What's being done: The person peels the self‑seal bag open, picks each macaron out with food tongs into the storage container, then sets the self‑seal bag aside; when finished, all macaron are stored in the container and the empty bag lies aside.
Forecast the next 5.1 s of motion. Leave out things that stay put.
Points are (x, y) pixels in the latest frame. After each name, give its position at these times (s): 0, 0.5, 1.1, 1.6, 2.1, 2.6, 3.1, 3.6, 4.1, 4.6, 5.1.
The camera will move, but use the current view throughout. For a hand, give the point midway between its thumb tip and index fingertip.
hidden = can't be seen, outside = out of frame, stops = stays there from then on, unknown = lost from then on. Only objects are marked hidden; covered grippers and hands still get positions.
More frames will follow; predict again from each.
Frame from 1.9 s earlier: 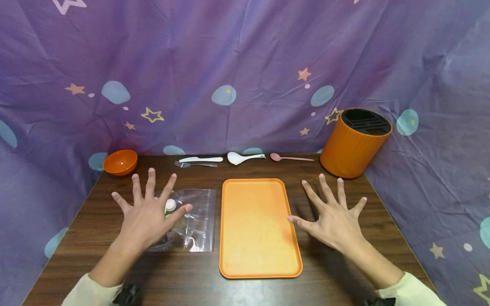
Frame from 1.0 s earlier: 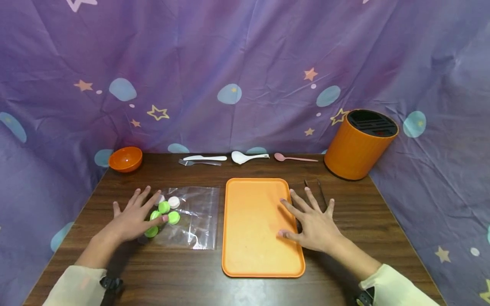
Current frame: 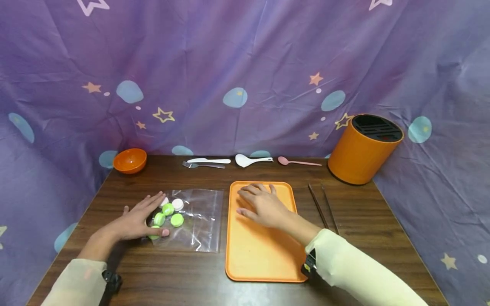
right hand: (245, 200) (225, 190) (228, 193) (231, 192) (235, 191) (224, 196) (231, 199) (219, 210) (234, 209) (220, 224) (235, 228)

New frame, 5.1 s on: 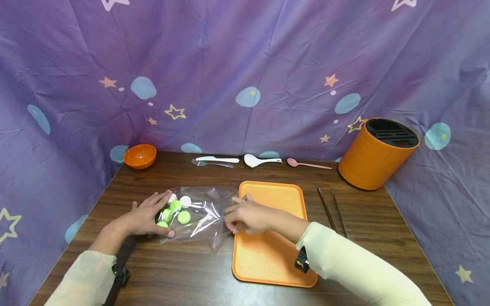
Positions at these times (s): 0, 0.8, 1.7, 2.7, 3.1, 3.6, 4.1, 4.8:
right hand: (243, 228) (253, 228) (233, 222) (228, 221) (230, 221) (237, 217) (260, 209) (293, 206)

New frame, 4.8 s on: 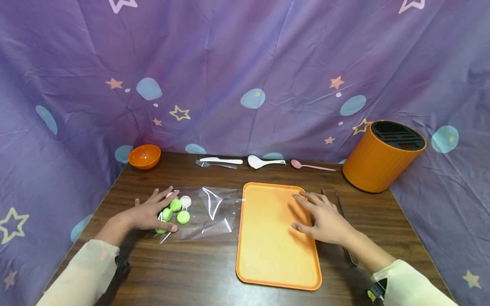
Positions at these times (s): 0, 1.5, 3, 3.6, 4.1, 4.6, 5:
metal food tongs: (341, 221) (310, 212) (230, 220) (219, 218) (227, 216) (248, 210) (270, 208)
green macaron: (183, 217) (183, 217) (183, 217) (183, 217) (190, 215) (211, 207) (232, 199)
right hand: (298, 208) (315, 211) (242, 220) (234, 220) (240, 219) (257, 211) (277, 208)

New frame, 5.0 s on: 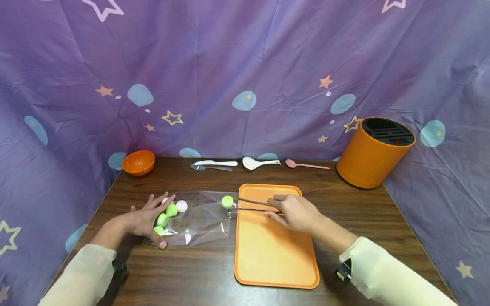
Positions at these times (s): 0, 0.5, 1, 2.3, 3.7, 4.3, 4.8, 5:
metal food tongs: (265, 208) (286, 204) (287, 205) (266, 209) (226, 213) (218, 210) stops
green macaron: (227, 201) (249, 195) stops
right hand: (272, 208) (292, 206) (293, 208) (277, 211) (237, 212) (229, 212) (230, 212) (233, 212)

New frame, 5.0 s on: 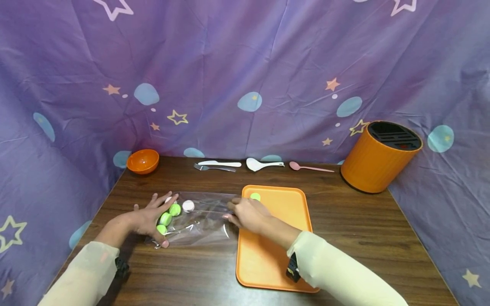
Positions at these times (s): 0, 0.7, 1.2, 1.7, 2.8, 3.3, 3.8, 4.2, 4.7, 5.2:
metal food tongs: (224, 210) (249, 207) (276, 205) (300, 205) (303, 207) (279, 211) (265, 208) (251, 212) (230, 214) (215, 214)
pale pink macaron: (188, 206) (212, 202) (239, 198) (264, 196) stops
right hand: (236, 213) (259, 209) (287, 209) (309, 209) (311, 212) (290, 213) (276, 212) (264, 214) (246, 216) (233, 216)

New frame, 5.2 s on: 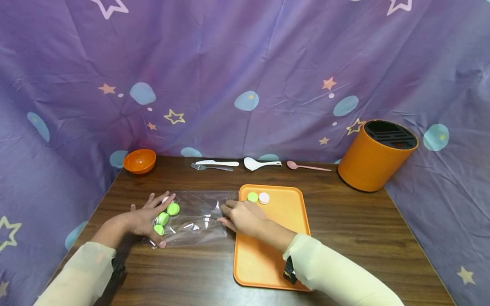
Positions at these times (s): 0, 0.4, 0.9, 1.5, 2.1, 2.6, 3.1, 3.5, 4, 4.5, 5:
metal food tongs: (212, 213) (210, 213) (209, 213) (213, 212) (236, 211) (262, 211) (287, 207) (303, 206) (310, 208) (310, 210) (305, 208)
green macaron: (173, 209) (173, 209) (175, 208) (179, 207) (200, 206) (224, 205) (248, 198) (268, 193) (276, 196) stops
right hand: (230, 215) (225, 216) (223, 215) (226, 216) (246, 214) (269, 213) (293, 210) (310, 209) (317, 211) (317, 214) (312, 213)

